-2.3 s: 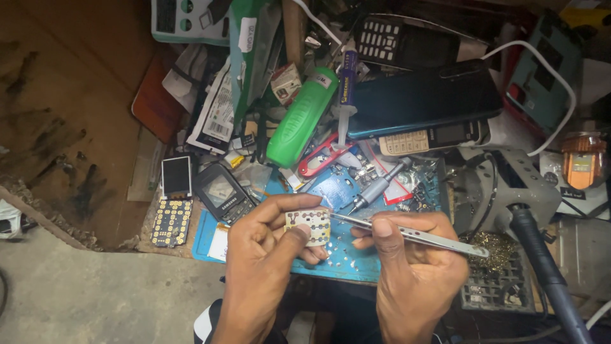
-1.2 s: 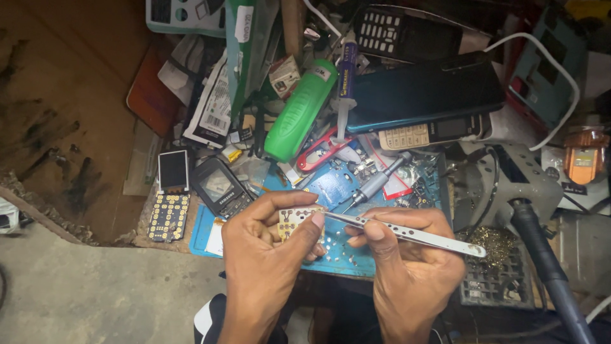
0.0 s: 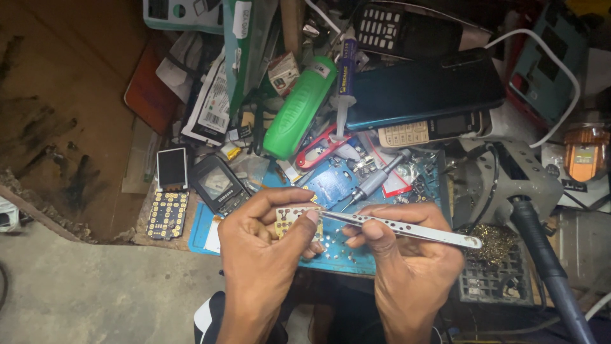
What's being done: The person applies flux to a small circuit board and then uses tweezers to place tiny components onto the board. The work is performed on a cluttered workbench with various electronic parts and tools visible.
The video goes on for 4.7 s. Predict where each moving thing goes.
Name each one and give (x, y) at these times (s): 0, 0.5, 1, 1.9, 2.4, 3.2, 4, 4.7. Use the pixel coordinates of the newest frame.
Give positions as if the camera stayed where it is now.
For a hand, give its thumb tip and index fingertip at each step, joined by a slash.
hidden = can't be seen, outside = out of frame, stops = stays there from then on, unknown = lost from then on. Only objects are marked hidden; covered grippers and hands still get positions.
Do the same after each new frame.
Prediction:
small white keypad circuit sheet: (298, 223) (300, 219) (300, 218) (300, 217) (301, 216) (301, 210) (296, 208) (295, 211)
metal tweezers: (401, 228) (405, 231) (402, 232) (401, 232) (400, 229) (401, 233) (391, 231) (388, 231)
left hand: (316, 215)/(308, 194) (304, 208)/(308, 195) (288, 207)/(304, 195) (292, 203)/(302, 192) (294, 203)/(304, 192) (294, 200)/(297, 188) (297, 201)/(293, 187) (302, 203)/(292, 191)
right hand: (370, 218)/(380, 214) (374, 218)/(385, 213) (369, 221)/(383, 219) (367, 220)/(382, 218) (367, 218)/(382, 215) (367, 220)/(383, 218) (353, 223)/(367, 207) (352, 224)/(366, 208)

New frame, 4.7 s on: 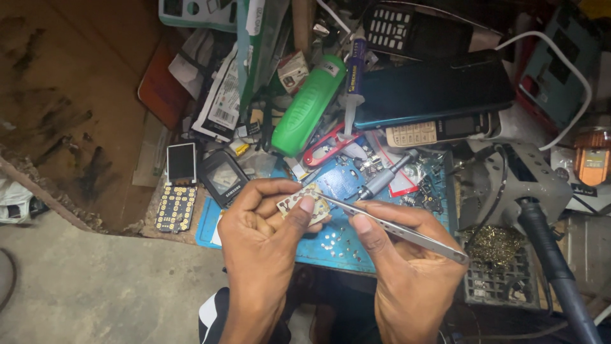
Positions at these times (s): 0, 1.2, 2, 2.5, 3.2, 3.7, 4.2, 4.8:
metal tweezers: (394, 228) (394, 228) (403, 230) (400, 234) (400, 240) (397, 241) stops
left hand: (310, 199)/(300, 186) (311, 202)/(298, 186) (318, 209)/(309, 182) (317, 210)/(310, 184) (315, 212)/(310, 190) (313, 212)/(308, 190) (310, 204)/(306, 188) (311, 205)/(306, 186)
right hand: (358, 221)/(373, 206) (359, 221)/(374, 208) (369, 222)/(380, 212) (364, 227)/(376, 219) (361, 232)/(377, 222) (360, 234)/(375, 225) (359, 231)/(374, 223) (356, 231)/(367, 224)

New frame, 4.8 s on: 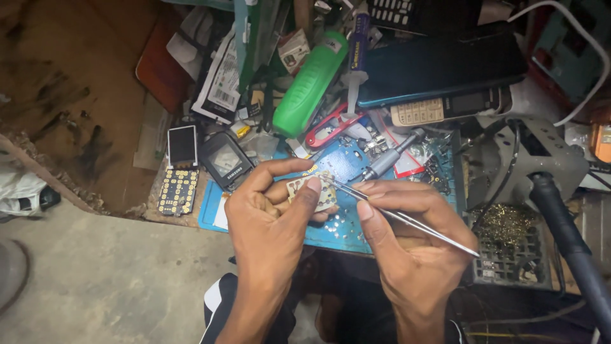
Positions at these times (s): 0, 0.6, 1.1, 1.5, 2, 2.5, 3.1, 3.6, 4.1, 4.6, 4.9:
metal tweezers: (404, 219) (409, 214) (408, 210) (408, 210) (416, 210) (410, 213) stops
right hand: (363, 208)/(374, 200) (367, 203)/(381, 196) (373, 203)/(388, 194) (373, 202)/(387, 193) (380, 200)/(394, 190) (371, 201)/(388, 195) (369, 203)/(387, 193) (368, 200)/(379, 196) stops

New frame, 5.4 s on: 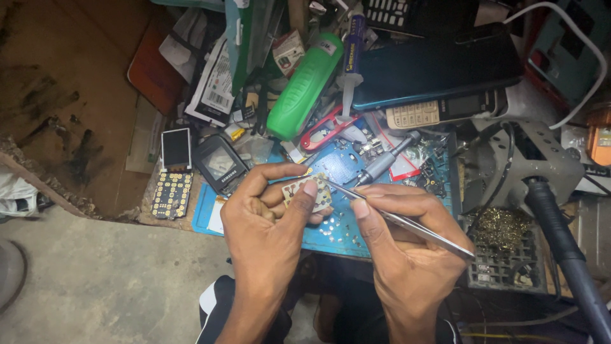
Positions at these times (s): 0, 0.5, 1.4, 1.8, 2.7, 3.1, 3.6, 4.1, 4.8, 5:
metal tweezers: (399, 219) (402, 220) (402, 219) (403, 219) (404, 218) (409, 216) (429, 227) (409, 229) stops
left hand: (313, 185)/(305, 170) (313, 183)/(304, 171) (313, 184)/(304, 172) (313, 184)/(308, 170) (314, 185)/(311, 168) (311, 185)/(310, 168) (295, 180)/(302, 163) stops
right hand: (358, 204)/(372, 200) (362, 206)/(374, 202) (362, 205)/(376, 201) (362, 205)/(377, 202) (363, 205)/(378, 199) (371, 205)/(388, 199) (377, 222)/(386, 214) (367, 234)/(369, 225) stops

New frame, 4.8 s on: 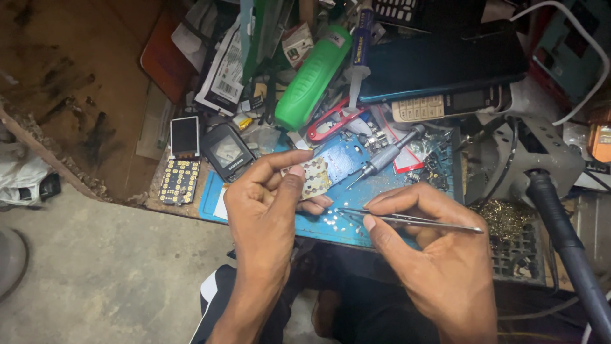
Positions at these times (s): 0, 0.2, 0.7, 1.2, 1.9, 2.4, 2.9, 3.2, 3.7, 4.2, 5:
small white keypad circuit sheet: (307, 179) (307, 179) (307, 179) (307, 179) (310, 178) (312, 178) (315, 179) stops
metal tweezers: (411, 220) (411, 218) (412, 219) (410, 219) (414, 218) (417, 217) (415, 217) (415, 219) (416, 218) (416, 218) (439, 211)
right hand: (372, 225)/(373, 214) (373, 223)/(373, 214) (372, 222)/(375, 214) (372, 223)/(375, 213) (376, 223)/(377, 212) (376, 221)/(381, 210) (376, 224)/(382, 212) (379, 224)/(384, 214) (378, 224)/(382, 211) (381, 221)/(384, 211) (393, 201)/(404, 196)

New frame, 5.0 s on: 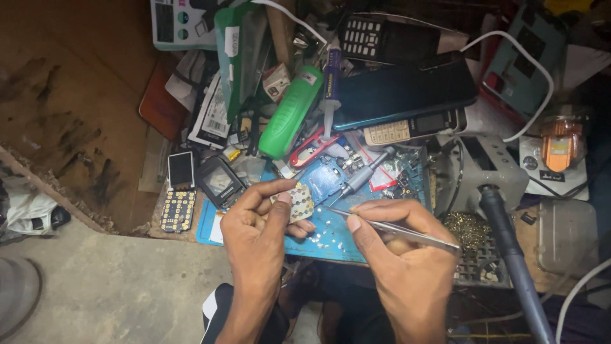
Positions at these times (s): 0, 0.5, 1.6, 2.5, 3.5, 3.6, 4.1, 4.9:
metal tweezers: (391, 228) (386, 225) (373, 231) (377, 231) (361, 232) (361, 232) (361, 228) (362, 233)
right hand: (354, 221)/(363, 217) (351, 218)/(360, 213) (345, 228)/(352, 222) (347, 228)/(352, 221) (327, 219)/(336, 214) stops

